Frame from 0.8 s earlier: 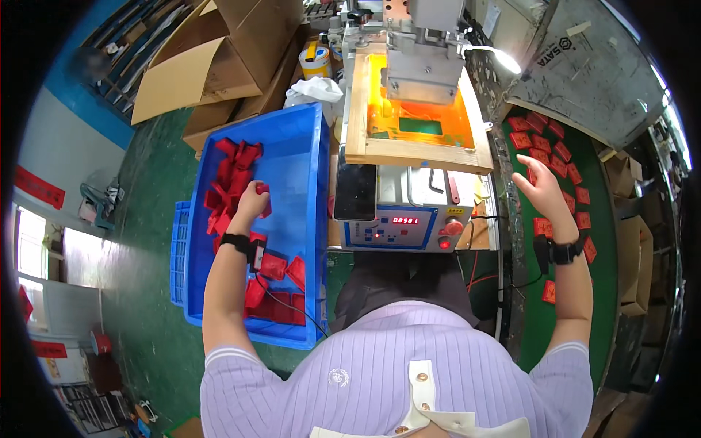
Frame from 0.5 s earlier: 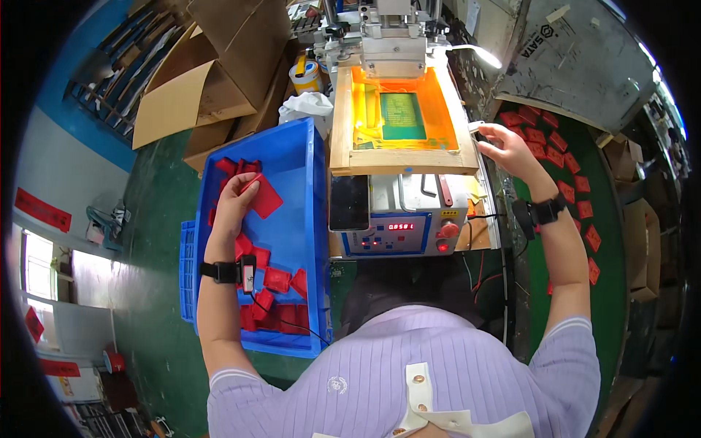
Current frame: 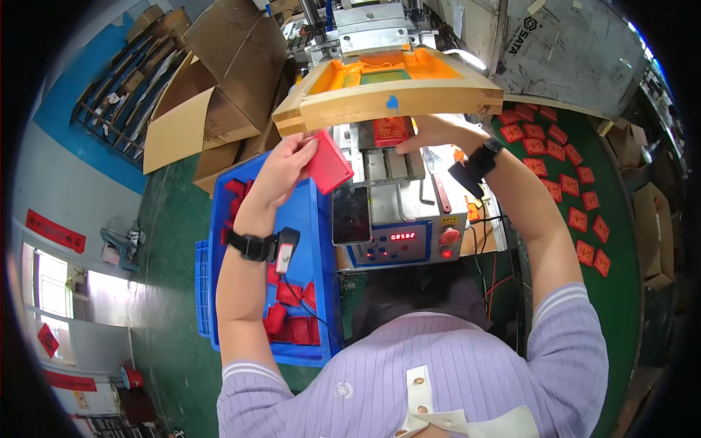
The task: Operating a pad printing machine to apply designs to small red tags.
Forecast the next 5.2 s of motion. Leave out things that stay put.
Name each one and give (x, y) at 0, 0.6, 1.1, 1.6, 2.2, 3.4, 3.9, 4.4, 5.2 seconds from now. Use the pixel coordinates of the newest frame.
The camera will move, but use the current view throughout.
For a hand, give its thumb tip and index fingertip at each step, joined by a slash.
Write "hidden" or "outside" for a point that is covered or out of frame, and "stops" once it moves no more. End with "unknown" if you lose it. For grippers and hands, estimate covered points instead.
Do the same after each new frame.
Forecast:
small red tag: (390, 131) (412, 117) (490, 131) (548, 149) (590, 269) (591, 265) (591, 265) (591, 265) hidden
small red tag: (328, 162) (370, 144) (375, 145) (405, 136) (387, 133) hidden (393, 132) (464, 122) (587, 266)
small red tag: hidden hidden hidden hidden hidden (276, 242) (315, 180) (386, 133) (390, 134)
left hand: (316, 141)/(325, 135) (354, 114)/(358, 106) (359, 116)/(360, 105) (401, 134)/(402, 120) (257, 193)/(262, 193) (277, 247)/(270, 238) (297, 160)/(306, 148) (379, 94)/(379, 90) (288, 203)/(285, 202)
right hand: (404, 153)/(393, 112) (397, 150)/(392, 104) (424, 129)/(417, 106) (519, 179)/(525, 141) (591, 275)/(596, 268) (472, 149)/(477, 123) (401, 144)/(392, 107) (466, 135)/(466, 90) (580, 273)/(597, 254)

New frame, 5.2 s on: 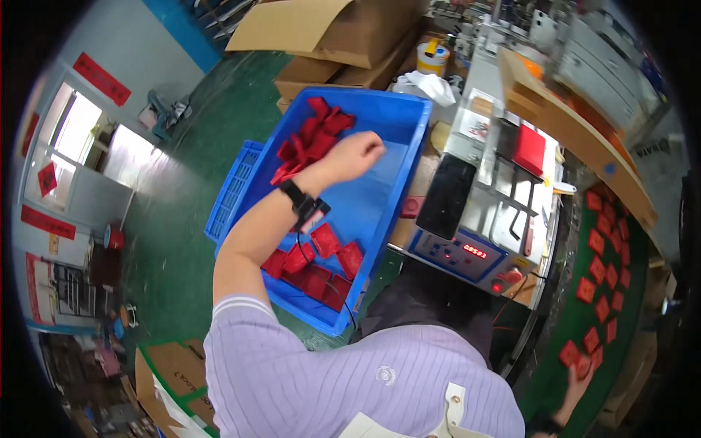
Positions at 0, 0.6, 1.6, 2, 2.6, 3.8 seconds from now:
small red tag: (529, 149) (529, 149) (529, 149) (540, 143) (591, 351) hidden
small red tag: hidden hidden hidden (409, 183) (386, 162) (523, 179)
left hand: (381, 154)/(377, 152) (338, 126)/(318, 119) (358, 180)/(360, 155) (406, 166)/(410, 146) (375, 140)/(385, 123) (531, 171)/(531, 146)
right hand: (575, 368)/(595, 361) outside (563, 214)/(575, 182) (533, 168)/(542, 121) (579, 353)/(601, 349) (568, 256)/(570, 246)

